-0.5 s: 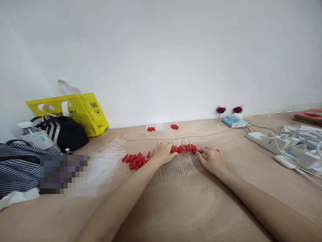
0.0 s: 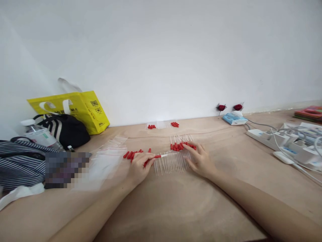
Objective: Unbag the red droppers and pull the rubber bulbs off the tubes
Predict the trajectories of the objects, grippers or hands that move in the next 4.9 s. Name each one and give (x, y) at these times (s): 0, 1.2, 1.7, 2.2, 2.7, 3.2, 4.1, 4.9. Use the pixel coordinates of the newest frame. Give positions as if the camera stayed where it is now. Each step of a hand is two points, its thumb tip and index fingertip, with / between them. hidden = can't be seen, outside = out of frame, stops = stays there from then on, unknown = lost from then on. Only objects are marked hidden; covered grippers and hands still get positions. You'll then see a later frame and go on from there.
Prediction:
red rubber bulb: (157, 157) (163, 171) (156, 164) (126, 150) (126, 156) hidden hidden hidden
clear glass dropper tube: (167, 154) (170, 171) (186, 153) (193, 157) hidden hidden hidden hidden
red rubber bulb: hidden hidden hidden hidden hidden (185, 146) (169, 169) (171, 174)
left hand: (155, 158)/(156, 158) (163, 170)/(164, 173) (152, 164)/(155, 162) (129, 151)/(127, 149) (126, 150)/(127, 150) (128, 150)/(129, 149) (163, 171)/(166, 168) (163, 174)/(163, 175)
right hand: (186, 157)/(183, 148) (173, 169)/(171, 170) (192, 156)/(188, 154) (196, 154)/(193, 154) (191, 158)/(189, 156) (182, 145)/(184, 147) (174, 166)/(172, 168) (172, 175)/(174, 176)

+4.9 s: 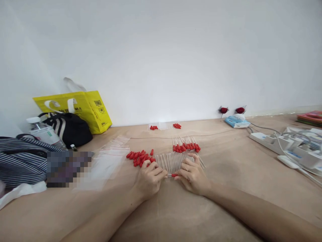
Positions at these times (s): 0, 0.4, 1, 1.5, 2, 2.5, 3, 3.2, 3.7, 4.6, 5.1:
red rubber bulb: (175, 175) (183, 167) (209, 146) (206, 147) (206, 148) (205, 149) (204, 151) (204, 151) (204, 151) hidden hidden
clear glass dropper tube: (168, 175) (153, 167) (157, 157) (158, 163) hidden hidden hidden hidden hidden hidden hidden
red rubber bulb: hidden hidden hidden hidden (199, 146) (196, 142) (174, 165) (175, 168) (173, 173) (197, 143) (206, 145)
clear glass dropper tube: hidden hidden hidden hidden (195, 140) (192, 138) (166, 165) (166, 169) (167, 174) (161, 162) (162, 156)
left hand: (166, 174)/(166, 176) (156, 168)/(158, 170) (158, 155)/(158, 154) (161, 157)/(161, 154) (163, 177)/(166, 162) (159, 168)/(162, 160) (163, 168)/(168, 161) (164, 170)/(168, 168) (166, 174)/(169, 174) (158, 163)/(160, 165) (162, 154)/(162, 154)
right hand: (175, 175)/(177, 177) (182, 168)/(181, 170) (205, 145)/(204, 147) (200, 145)/(201, 149) (195, 148)/(196, 146) (198, 144)/(197, 144) (179, 166)/(176, 165) (176, 173)/(173, 167) (175, 172)/(174, 171) (198, 147)/(197, 147) (203, 143)/(204, 148)

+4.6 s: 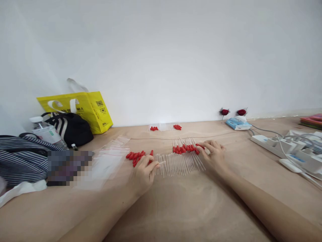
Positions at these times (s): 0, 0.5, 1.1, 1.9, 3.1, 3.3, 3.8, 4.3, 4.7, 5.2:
red rubber bulb: (198, 145) (207, 147) hidden hidden hidden hidden hidden hidden hidden hidden
clear glass dropper tube: (161, 163) (162, 157) (162, 164) hidden hidden hidden hidden hidden hidden hidden
red rubber bulb: hidden hidden (197, 151) (199, 144) (173, 173) (173, 174) (184, 160) (200, 145) (203, 149) hidden
clear glass dropper tube: hidden hidden hidden (195, 139) (167, 173) (168, 175) (163, 166) (165, 150) (165, 161) hidden
left hand: (157, 165)/(159, 166) (161, 155)/(162, 156) (161, 158)/(162, 155) (163, 173)/(167, 166) (168, 172)/(171, 172) (168, 173)/(171, 174) (161, 167)/(163, 167) (165, 154)/(165, 157) (164, 159)/(166, 155) (166, 155)/(166, 151)
right hand: (199, 148)/(198, 148) (203, 145)/(204, 150) (199, 147)/(200, 151) (201, 143)/(200, 149) (176, 172)/(174, 173) (179, 174)/(175, 175) (187, 161)/(183, 159) (200, 145)/(202, 148) (197, 148)/(202, 151) (197, 147)/(199, 151)

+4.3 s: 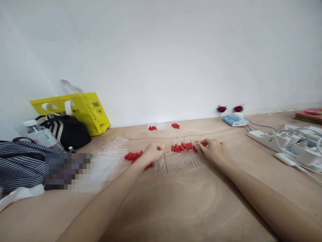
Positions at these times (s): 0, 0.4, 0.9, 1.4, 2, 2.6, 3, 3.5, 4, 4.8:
clear glass dropper tube: (163, 149) (164, 160) hidden hidden hidden hidden hidden hidden hidden hidden
red rubber bulb: hidden hidden (191, 145) (192, 145) (182, 151) (173, 169) (172, 172) (174, 173) (205, 139) (203, 146)
clear glass dropper tube: hidden hidden hidden (189, 139) (172, 146) (166, 170) (166, 173) (169, 173) (154, 150) (157, 161)
left hand: (164, 153)/(164, 156) (163, 158)/(164, 154) (165, 154)/(165, 150) (159, 167)/(161, 168) (158, 164)/(160, 154) (165, 169)/(166, 170) (165, 171)/(166, 173) (164, 171)/(165, 172) (155, 149)/(156, 152) (156, 157)/(157, 157)
right hand: (198, 143)/(200, 146) (196, 146)/(200, 149) (195, 145)/(197, 148) (191, 147)/(192, 148) (189, 152)/(186, 152) (174, 172)/(170, 166) (176, 172)/(174, 173) (180, 173)/(178, 174) (204, 140)/(205, 141) (196, 143)/(197, 146)

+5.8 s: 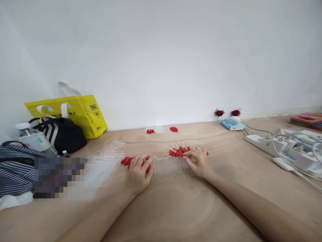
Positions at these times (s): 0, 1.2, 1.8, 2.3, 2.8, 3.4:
red rubber bulb: (181, 154) (169, 176) (194, 144) (210, 147) (209, 148) hidden
clear glass dropper tube: (170, 148) (164, 177) (150, 157) (157, 159) (157, 166) (157, 166)
left hand: (152, 166)/(155, 158) (165, 175)/(168, 176) (148, 156)/(152, 156) (158, 160)/(159, 157) (159, 158)/(157, 155) (151, 170)/(152, 170)
right hand: (185, 156)/(184, 158) (175, 177)/(172, 178) (195, 147)/(193, 146) (206, 147)/(207, 150) (206, 147)/(207, 151) (183, 148)/(188, 154)

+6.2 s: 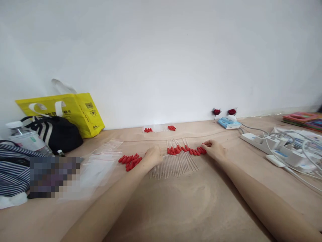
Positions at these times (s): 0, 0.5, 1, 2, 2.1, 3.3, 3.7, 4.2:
red rubber bulb: (207, 145) (200, 147) hidden hidden hidden hidden hidden hidden
red rubber bulb: hidden hidden (183, 150) (175, 161) (172, 166) (181, 155) (202, 144) (201, 145)
clear glass dropper tube: hidden hidden (180, 143) (165, 161) (164, 167) (154, 159) (160, 152) (164, 163)
left hand: (159, 158)/(160, 154) (160, 158)/(160, 158) (150, 165)/(152, 164) (158, 169)/(161, 160) (162, 169)/(165, 164) (152, 164)/(155, 163) (160, 153)/(161, 151) (162, 159)/(163, 157)
right hand: (203, 145)/(204, 145) (196, 146)/(197, 148) (180, 150)/(183, 150) (177, 162)/(176, 163) (174, 166)/(173, 167) (183, 156)/(180, 155) (201, 145)/(200, 145) (198, 144)/(198, 147)

